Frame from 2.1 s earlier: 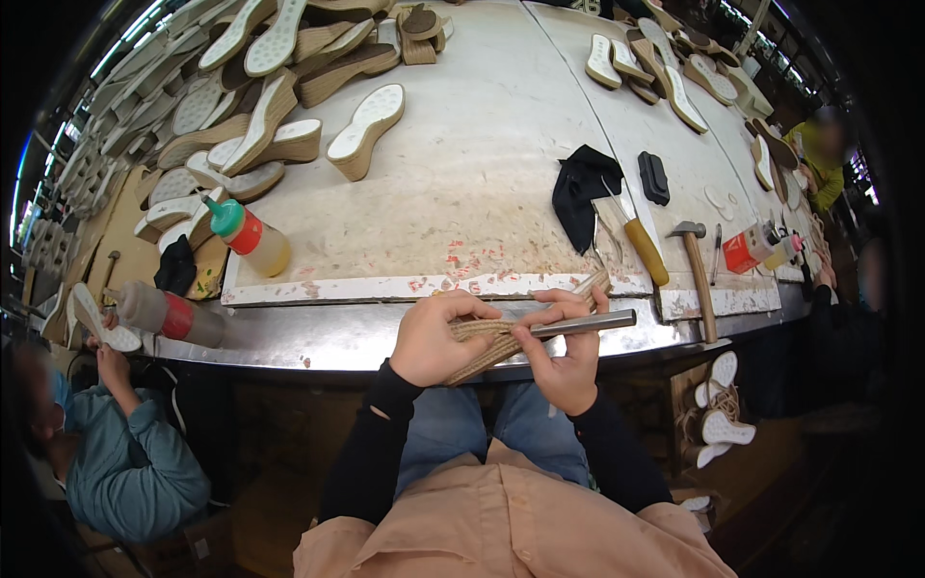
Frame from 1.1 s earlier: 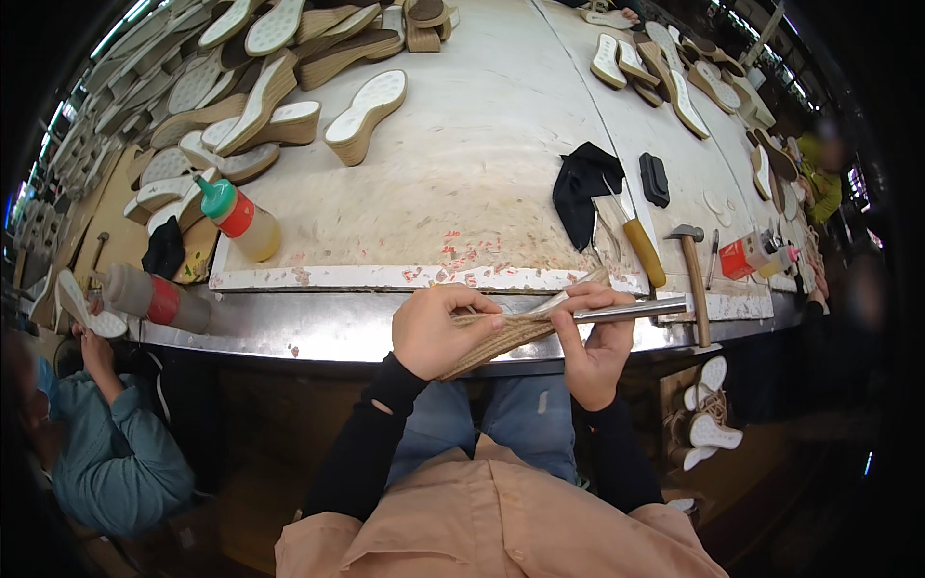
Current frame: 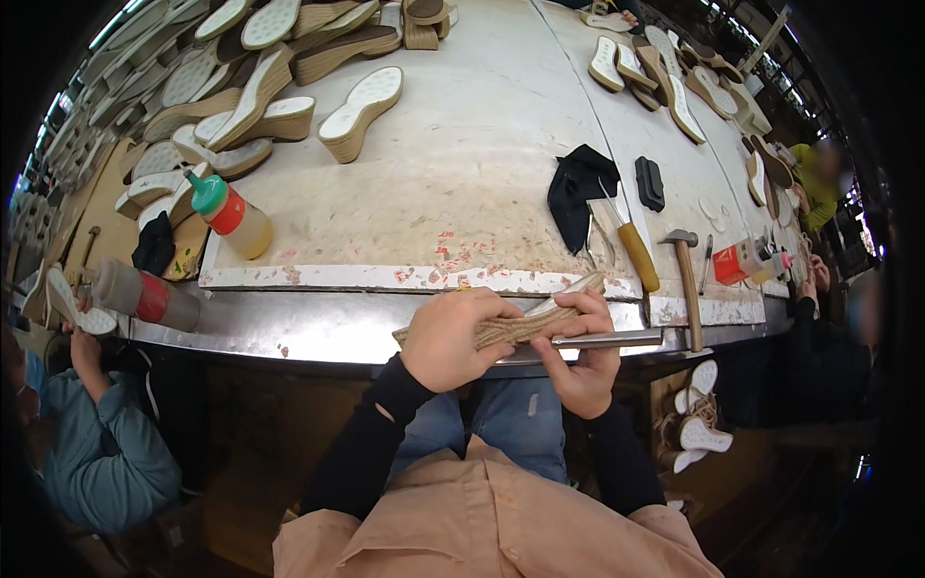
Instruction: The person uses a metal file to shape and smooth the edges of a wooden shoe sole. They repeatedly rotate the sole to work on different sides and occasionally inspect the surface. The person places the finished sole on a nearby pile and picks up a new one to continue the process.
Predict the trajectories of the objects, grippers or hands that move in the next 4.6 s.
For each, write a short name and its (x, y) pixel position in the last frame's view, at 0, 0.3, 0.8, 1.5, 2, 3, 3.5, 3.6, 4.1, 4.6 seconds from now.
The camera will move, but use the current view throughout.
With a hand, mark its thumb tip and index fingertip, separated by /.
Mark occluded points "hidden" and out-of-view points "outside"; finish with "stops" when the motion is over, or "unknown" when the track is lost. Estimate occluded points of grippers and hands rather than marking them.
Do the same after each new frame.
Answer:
jute-wrapped wedge shoe sole: (509, 328) (511, 327) (506, 330) (512, 327) (506, 331) (502, 331) (501, 337) (502, 336) (515, 319) (482, 299)
silver metal rod tool: (604, 340) (601, 345) (610, 340) (632, 333) (615, 340) (604, 331) (601, 341) (602, 335) (649, 320) (580, 288)
left hand: (511, 347)/(516, 317) (510, 347)/(511, 319) (508, 357)/(514, 321) (512, 346)/(505, 321) (506, 340)/(511, 317) (505, 340)/(506, 317) (500, 329)/(502, 317) (501, 330)/(502, 315) (498, 358)/(499, 319) (459, 319)/(454, 292)
right hand: (539, 337)/(568, 330) (534, 336)/(563, 333) (542, 342)/(572, 334) (555, 335)/(589, 325) (545, 337)/(576, 334) (535, 328)/(562, 322) (529, 328)/(553, 331) (531, 324)/(555, 326) (559, 322)/(603, 310) (513, 303)/(538, 286)

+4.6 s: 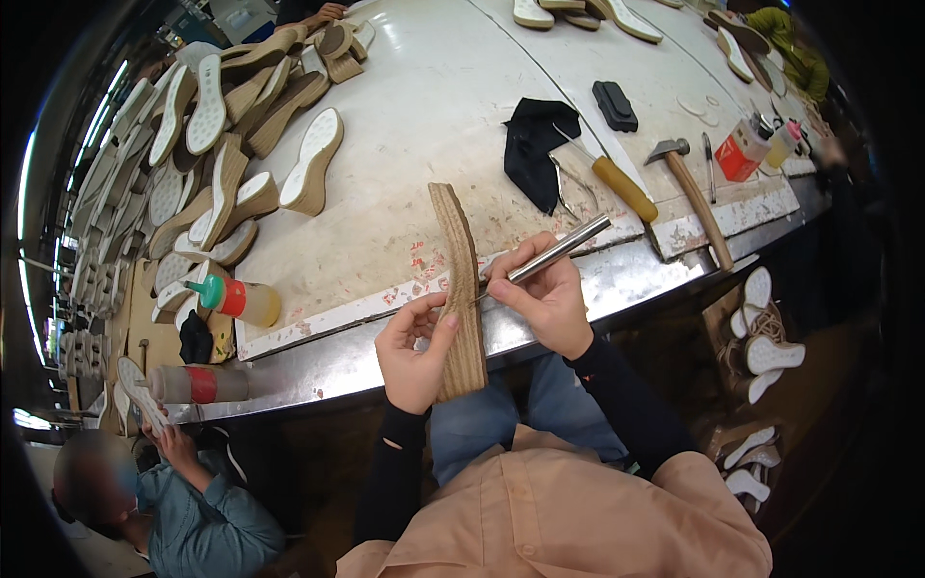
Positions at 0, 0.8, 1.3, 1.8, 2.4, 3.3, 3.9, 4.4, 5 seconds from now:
jute-wrapped wedge shoe sole: (462, 296) (460, 300) (460, 293) (450, 263) (449, 264) (446, 266) (450, 270) (372, 303) (467, 347)
silver metal rod tool: (556, 250) (487, 250) (547, 184) (584, 215) (586, 213) (596, 208) (603, 206) (600, 210) (642, 329)
left hand: (454, 320)/(442, 296) (463, 315)/(448, 299) (453, 294)/(447, 287) (425, 253)/(432, 246) (431, 256)/(432, 252) (346, 326)/(345, 312) (437, 311)/(487, 286) (303, 286)/(364, 231) (431, 290)/(500, 300)
right hand: (491, 290)/(511, 264) (460, 294)/(466, 274) (506, 226)/(524, 193) (536, 237)/(558, 217) (533, 241)/(551, 222) (537, 236)/(556, 218) (541, 227)/(559, 214) (543, 230)/(561, 212) (543, 291)/(551, 248)

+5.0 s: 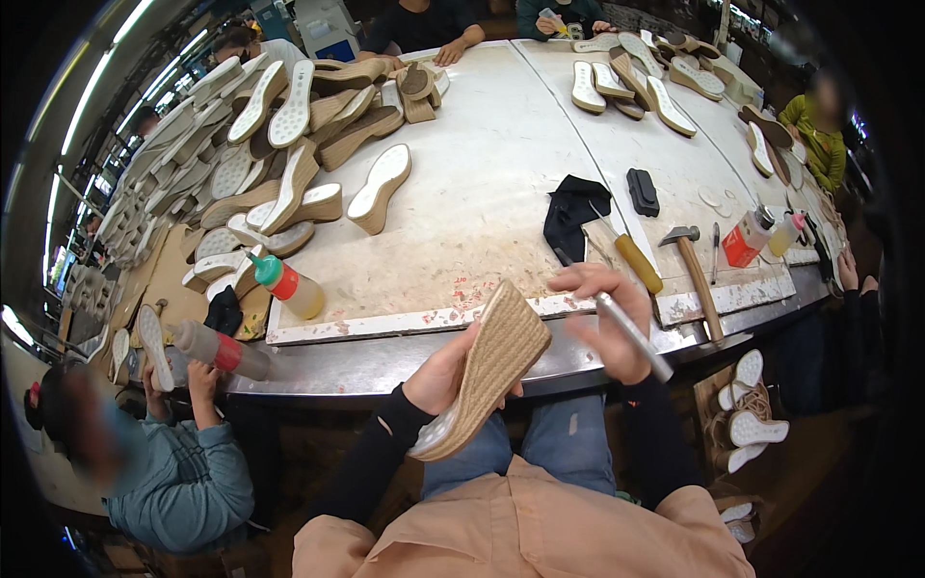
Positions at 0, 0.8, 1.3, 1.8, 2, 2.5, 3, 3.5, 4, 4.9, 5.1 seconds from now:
jute-wrapped wedge shoe sole: (488, 368) (427, 346) (406, 344) (395, 323) (386, 323) (385, 316) (397, 326) (397, 330) (384, 326) (409, 341) (417, 347)
silver metal rod tool: (632, 335) (542, 241) (571, 227) stops
awl with yellow handle: (632, 256) (632, 256) (626, 243) (529, 422) (516, 424) (510, 403) (519, 411) (514, 417) (526, 431) (518, 425) (527, 425)
left hand: (471, 314)/(523, 335) (380, 313)/(443, 309) (345, 319)/(410, 304) (335, 309)/(400, 278) (326, 314)/(391, 278) (322, 318)/(381, 276) (336, 317)/(402, 281) (329, 331)/(398, 283) (322, 323)/(385, 281) (340, 336)/(422, 300) (347, 343)/(414, 303)
right hand: (563, 325)/(574, 294) (531, 272)/(559, 284) (615, 255)/(630, 245) (522, 437)/(499, 390) (513, 439)/(488, 399) (513, 431)/(493, 391) (516, 433)/(494, 390) (509, 440)/(486, 394) (522, 457)/(503, 409) (520, 456)/(499, 413) (528, 454)/(502, 413)

